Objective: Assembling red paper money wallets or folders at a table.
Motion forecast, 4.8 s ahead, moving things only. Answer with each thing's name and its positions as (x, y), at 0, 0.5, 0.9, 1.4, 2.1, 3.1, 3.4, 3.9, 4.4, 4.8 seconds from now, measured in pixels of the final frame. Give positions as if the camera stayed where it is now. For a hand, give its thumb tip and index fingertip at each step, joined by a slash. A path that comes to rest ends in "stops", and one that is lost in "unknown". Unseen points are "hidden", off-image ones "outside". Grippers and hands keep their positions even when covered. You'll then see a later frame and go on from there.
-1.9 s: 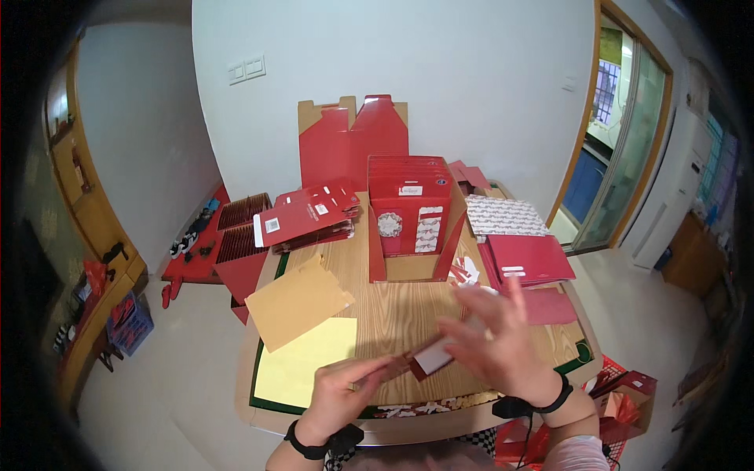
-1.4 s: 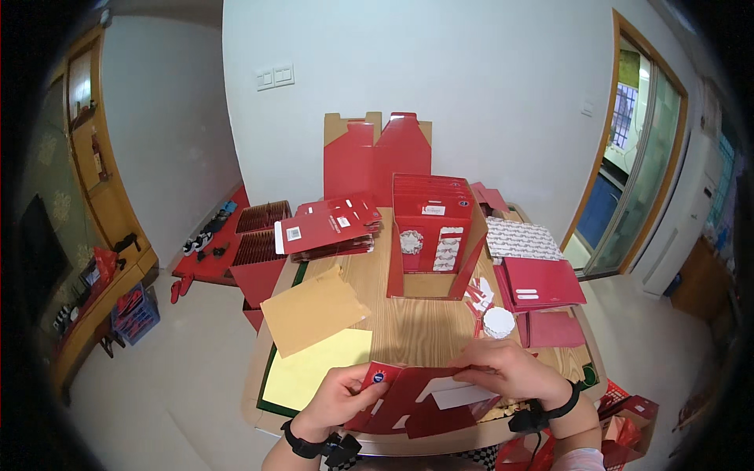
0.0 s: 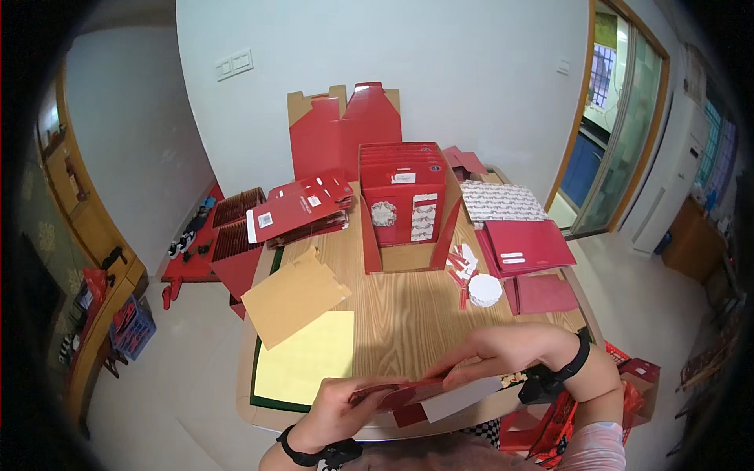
red cardboard money wallet box: (434, 393) (433, 385) (420, 379) (428, 386) (424, 385) (420, 391) (421, 389) (425, 342) (438, 373) (410, 342)
left hand: (381, 389)/(397, 376) (380, 387)/(397, 375) (366, 378)/(376, 374) (390, 390)/(400, 376) (389, 381)/(392, 367) (359, 382)/(359, 376) (360, 373)/(361, 374) (348, 362)/(355, 352) (336, 363)/(333, 337) (316, 349)/(303, 323)
right hand: (446, 387)/(423, 378) (440, 381)/(418, 379) (444, 367)/(418, 338) (440, 383)/(432, 380) (423, 367)/(419, 359) (485, 352)/(482, 345) (490, 351)/(482, 343) (506, 317)/(494, 316) (503, 332)/(497, 308) (513, 330)/(507, 313)

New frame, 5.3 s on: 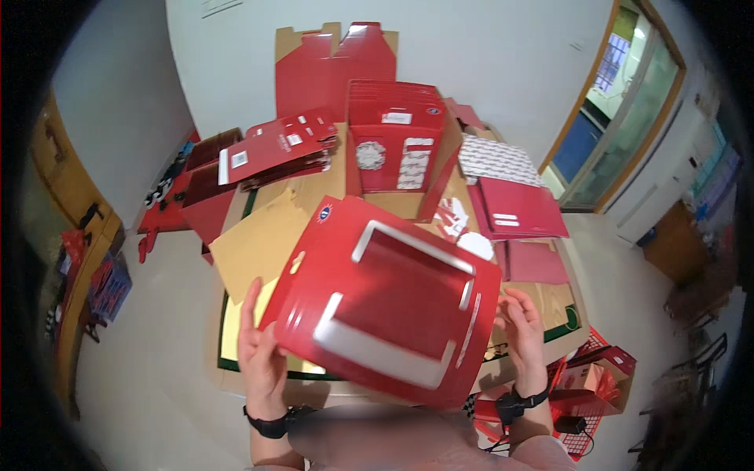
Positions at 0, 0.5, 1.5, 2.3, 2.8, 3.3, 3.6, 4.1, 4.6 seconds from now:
red cardboard money wallet box: (386, 301) (398, 350) (389, 313) (406, 323) (403, 316) (408, 323) (407, 324) stops
left hand: (268, 319)/(250, 283) (294, 307)/(277, 272) (325, 328)/(311, 297) (359, 318)/(359, 299) (360, 325)/(365, 306) (359, 327)/(368, 310) stops
right hand: (508, 302)/(502, 290) (473, 326)/(455, 321) (429, 388)/(419, 382) (405, 350)/(404, 340) (402, 352)/(392, 313) (401, 352)/(390, 304) (396, 356)/(382, 307) (396, 363)/(389, 305) (397, 355)/(390, 312)

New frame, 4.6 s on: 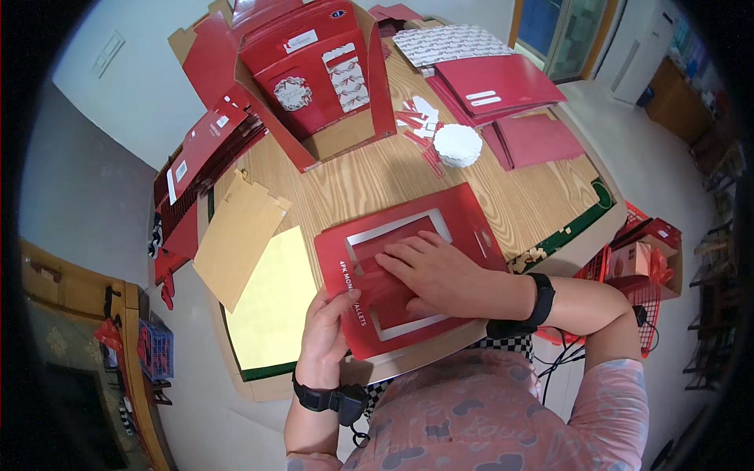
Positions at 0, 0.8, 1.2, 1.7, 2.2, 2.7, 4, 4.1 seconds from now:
left hand: (352, 293)/(353, 265) (327, 294)/(289, 265) (387, 305)/(383, 269) (388, 300)/(385, 263) (384, 311)/(393, 272) (383, 306)/(397, 274) (394, 324)/(397, 288) (393, 324)/(397, 288)
right hand: (410, 302)/(381, 256) (424, 285)/(400, 262) (436, 277)/(411, 253) (427, 272)/(404, 255) (443, 289)/(408, 264) (445, 295)/(418, 275) (450, 308)/(427, 276) (451, 306)/(427, 275)

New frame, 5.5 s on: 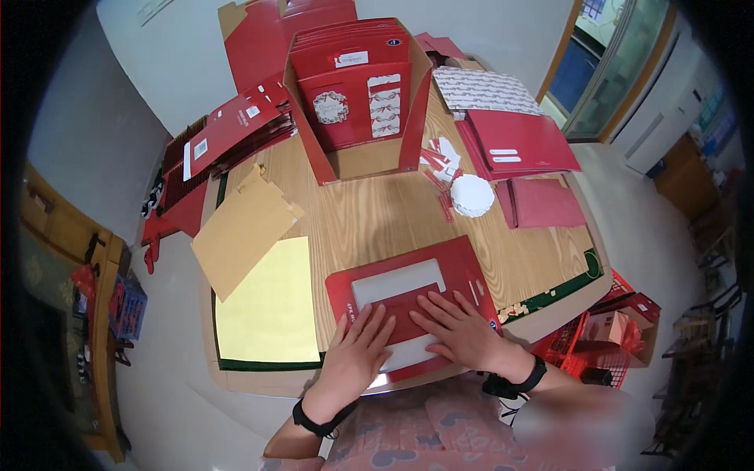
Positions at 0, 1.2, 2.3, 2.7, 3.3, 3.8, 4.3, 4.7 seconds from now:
left hand: (388, 354)/(391, 319) (369, 348)/(369, 318) (382, 347)/(381, 316) (382, 347)/(382, 316) (382, 348)/(382, 316) stops

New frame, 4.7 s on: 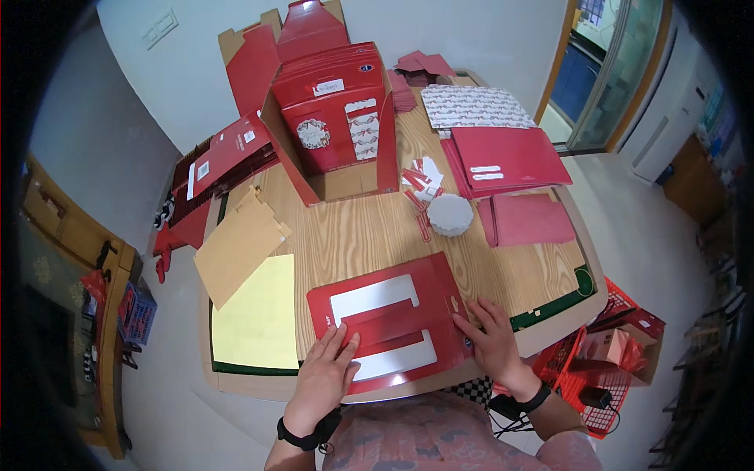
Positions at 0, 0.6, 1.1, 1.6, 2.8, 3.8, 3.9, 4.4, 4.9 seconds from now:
red cardboard money wallet box: (388, 324) (389, 326) (398, 323) (399, 292) (392, 354) (393, 368) stops
left hand: (355, 364)/(354, 335) (317, 350)/(306, 317) (323, 352)/(331, 330) (286, 368)/(239, 333) (330, 379)/(338, 369) (333, 356)/(320, 319) (333, 358)/(330, 332) (334, 356)/(335, 342) (333, 352)/(318, 320)
right hand: (473, 337)/(454, 314) (471, 333)/(461, 307) (459, 347)/(464, 310) (471, 346)/(469, 315) (453, 317)/(451, 285) (450, 340)/(465, 290) (450, 337)/(463, 287) (456, 342)/(467, 297) (451, 349)/(463, 301)

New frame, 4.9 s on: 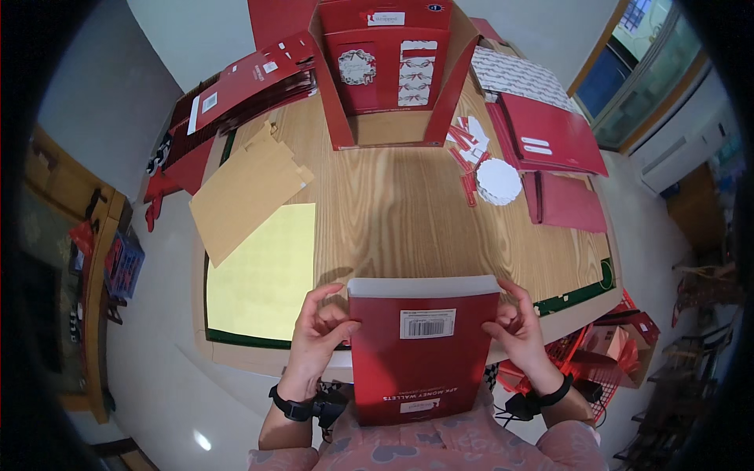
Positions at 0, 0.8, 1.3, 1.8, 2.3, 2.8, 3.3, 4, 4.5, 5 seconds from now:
red cardboard money wallet box: (422, 351) (420, 356) (423, 359) (423, 360) (422, 362) stops
left hand: (355, 324)/(338, 285) (354, 338)/(349, 305) (352, 319)/(352, 304) (356, 309)/(355, 299) (375, 298)/(371, 291) (393, 300)/(389, 293) (399, 305)/(388, 299) (414, 315)/(409, 303) (417, 305)/(393, 316) (398, 307)/(386, 312)
right hand: (481, 326)/(499, 277) (483, 319)/(491, 284) (487, 303)/(486, 291) (478, 296)/(476, 282) (454, 298)/(457, 289) (457, 299)/(451, 290) (463, 307)/(445, 292) (454, 305)/(448, 306) (449, 296)/(436, 298) (450, 310)/(441, 310)

